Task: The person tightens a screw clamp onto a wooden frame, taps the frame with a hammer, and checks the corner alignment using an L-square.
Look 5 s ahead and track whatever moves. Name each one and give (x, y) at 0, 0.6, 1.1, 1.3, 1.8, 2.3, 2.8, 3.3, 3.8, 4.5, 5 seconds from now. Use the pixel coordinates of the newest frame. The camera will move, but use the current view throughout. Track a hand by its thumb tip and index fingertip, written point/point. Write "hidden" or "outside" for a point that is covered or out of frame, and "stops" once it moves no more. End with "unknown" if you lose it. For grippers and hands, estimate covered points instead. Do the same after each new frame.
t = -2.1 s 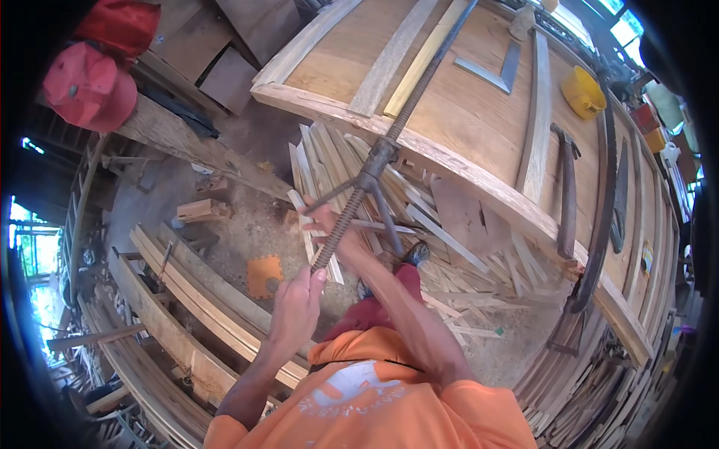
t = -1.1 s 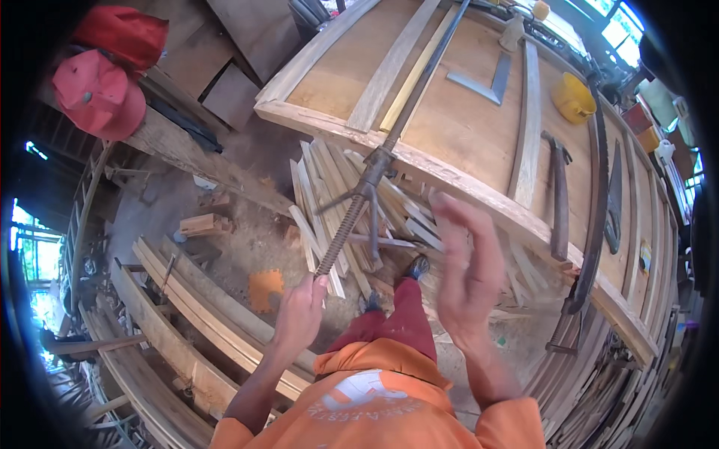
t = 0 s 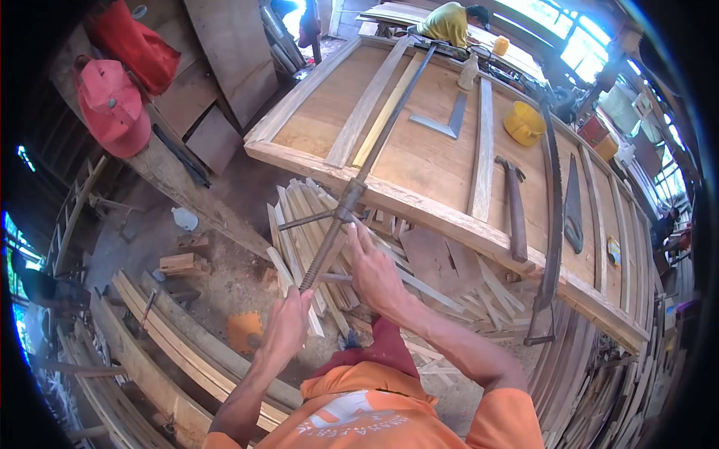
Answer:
long metal screw clamp with wing handle: (352, 198) (347, 199) (345, 196) (352, 188) (353, 190) (361, 189) (339, 204) (345, 192) (353, 188) (362, 182) (360, 179)
pale wooden slat: (366, 101) (366, 101) (366, 101) (366, 101) (366, 101) (366, 101) (366, 101) (366, 101) (366, 101) (379, 75) (363, 94)
left hand: (309, 289)/(300, 299) (306, 291)/(297, 302) (305, 289)/(298, 305) (305, 286)/(300, 302) (303, 287)/(298, 302) (311, 287)/(303, 298) (306, 290)/(295, 300) (305, 289)/(303, 314) (305, 186)/(297, 186) (370, 111)/(354, 97) (350, 131)/(342, 114)
right hand: (362, 261)/(357, 221) (350, 271)/(357, 226) (369, 284)/(369, 280) (311, 240)/(318, 189) (308, 223)/(317, 214) (401, 353)/(413, 350) (315, 207)/(326, 174) (284, 218)/(304, 226) (331, 209)/(337, 229) (315, 220)/(328, 236) (315, 215)/(325, 233)

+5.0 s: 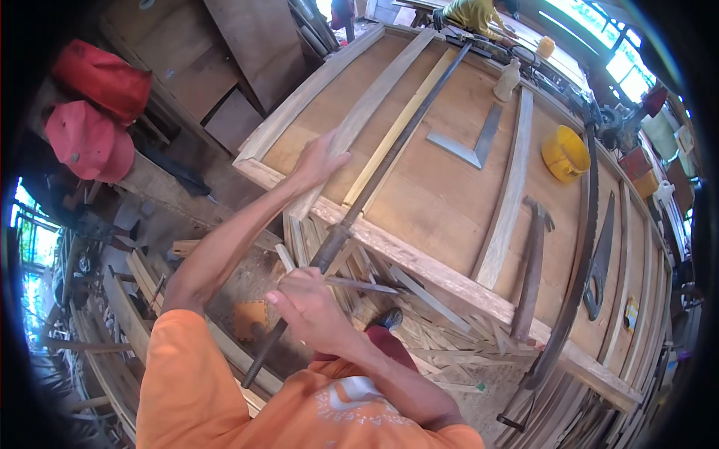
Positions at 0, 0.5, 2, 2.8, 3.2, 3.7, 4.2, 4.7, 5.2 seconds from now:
long metal screw clamp with wing handle: (334, 244) (316, 250) (321, 246) (346, 245) (343, 244) (317, 241) (334, 243) (336, 244) (328, 242)
claw hammer with wooden handle: (534, 264) (534, 264) (534, 264) (534, 264) (534, 264) (534, 264) (555, 265) (358, 338) (327, 329)
pale wooden slat: (359, 114) (345, 115) (340, 122) stops
left hand: (347, 155)/(341, 131) (347, 138)/(341, 122) (284, 325)/(286, 341) (337, 287)/(347, 280) (328, 276)/(332, 275) (295, 297)/(298, 258) (299, 322)/(292, 272) (311, 326)/(323, 302) (295, 322)/(319, 274)
right hand: (273, 292)/(287, 306) (267, 292)/(281, 305) (319, 264)/(333, 281) (321, 274)/(333, 288) (318, 262)/(330, 283) (352, 232)/(370, 246) (536, 265)/(547, 280) (345, 336)/(365, 323) (332, 321)/(362, 297)

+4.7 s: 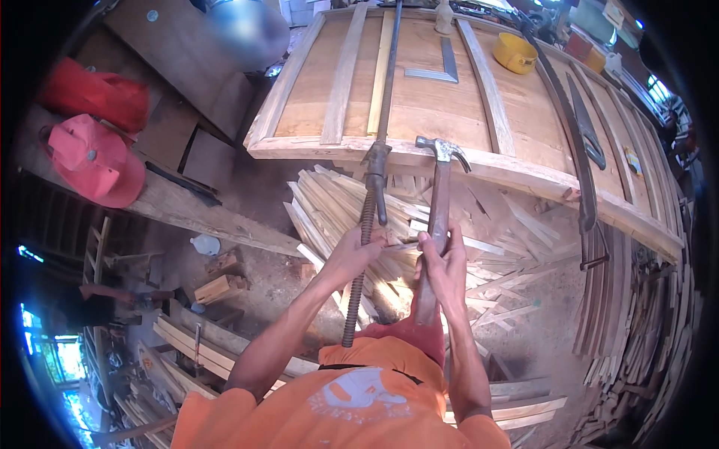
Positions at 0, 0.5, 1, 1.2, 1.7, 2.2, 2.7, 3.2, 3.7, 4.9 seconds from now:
long metal screw clamp with wing handle: (377, 163) (371, 163) (372, 163) (370, 162) (374, 158) (374, 159) (374, 161) (375, 160) (361, 158) (377, 159)
claw hammer with wooden handle: (439, 219) (411, 218) (512, 161) (530, 138) (525, 135) stops
left hand: (387, 245)/(384, 228) (370, 248)/(370, 201) (374, 228)/(364, 204) (334, 197)/(335, 185) (338, 203)/(339, 185) (358, 209)/(361, 204) (339, 187)/(338, 190) (358, 189)/(351, 189) (347, 215)/(340, 190) (362, 199)/(357, 200)
right hand: (425, 232)/(433, 218) (407, 223)/(421, 196) (501, 160)/(520, 143) (522, 127)/(532, 134) (321, 208)/(341, 184) (378, 210)/(377, 179) (399, 218)/(392, 199) (379, 226)/(372, 218) (367, 172)/(383, 175) (393, 189)/(389, 197)

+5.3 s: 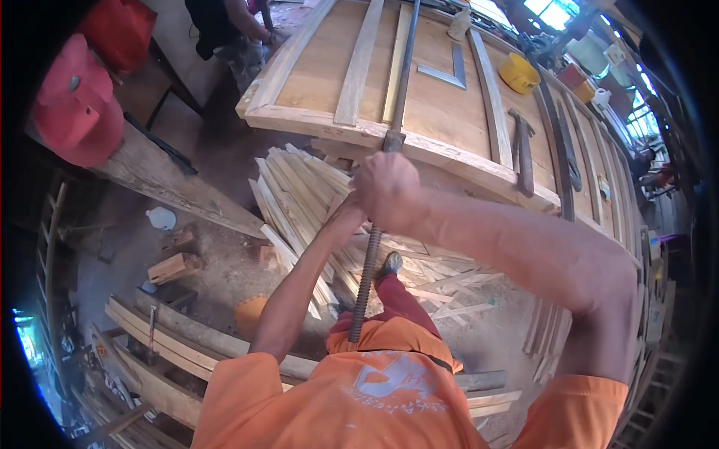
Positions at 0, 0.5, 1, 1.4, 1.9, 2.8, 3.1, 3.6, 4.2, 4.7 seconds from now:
left hand: (378, 191)/(384, 192) (381, 185)/(381, 203) (369, 182)/(353, 199) (379, 175)/(362, 182) (354, 177)/(357, 177) (391, 187)/(395, 203) (393, 188)/(395, 205) (374, 181)/(369, 200) (372, 171)/(355, 181) (346, 179)/(358, 186)
right hand: (359, 191)/(378, 189) (367, 184)/(384, 188) (394, 169)/(404, 191) (378, 194)/(374, 195) (414, 125)/(414, 139) (414, 175)/(427, 178) (397, 174)/(417, 166) (396, 167)/(421, 184) (388, 180)/(385, 198) (395, 157)/(394, 153)

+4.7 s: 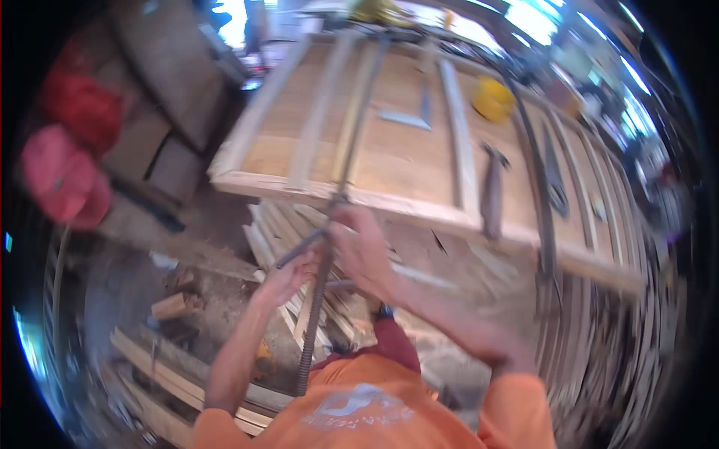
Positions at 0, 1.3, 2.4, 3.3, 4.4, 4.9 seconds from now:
long metal screw clamp with wing handle: (336, 210) (332, 211) (325, 218) (311, 233) (331, 212) (331, 212)
claw hammer with wooden handle: (493, 189) (493, 189) (493, 189) (493, 189) (493, 189) (511, 180)
left hand: (301, 240)/(315, 245) (303, 231)/(339, 239) (333, 238)/(313, 247) (311, 276)/(288, 267) (286, 196)/(268, 198) (281, 191)/(269, 180)
right hand: (328, 223)/(332, 216) (288, 274)/(280, 252) (315, 256)/(315, 265) (306, 271)/(307, 273) (457, 187)/(446, 201) (496, 174)/(505, 177)

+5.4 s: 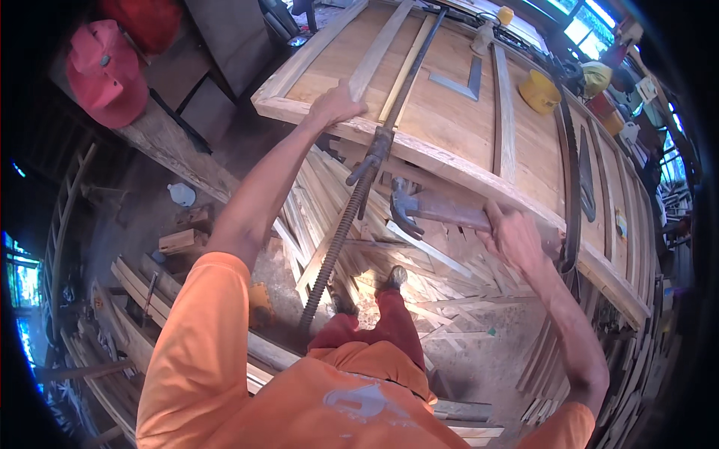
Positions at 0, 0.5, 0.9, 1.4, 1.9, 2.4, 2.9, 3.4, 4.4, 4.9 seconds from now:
claw hammer with wooden handle: (466, 216) (470, 176) (457, 269) (462, 213) (468, 223) (454, 259) (442, 260) (433, 278) (465, 334) (464, 330)
left hand: (367, 103)/(343, 83) (361, 104)/(342, 84) (335, 125)/(321, 98) (326, 129)/(318, 104) (412, 97)/(394, 69) (407, 94)/(398, 79) (410, 93)/(398, 79) (409, 90)/(397, 74) (411, 77)/(390, 50) (375, 91)/(366, 70)
right hand: (484, 225)/(494, 212) (484, 181)/(493, 170) (480, 264)/(479, 241) (483, 219)/(492, 204) (485, 229)/(491, 209) (471, 251)/(475, 237) (462, 257)/(469, 246) (450, 256)/(455, 250) (472, 347)/(478, 346) (463, 349)/(466, 348)

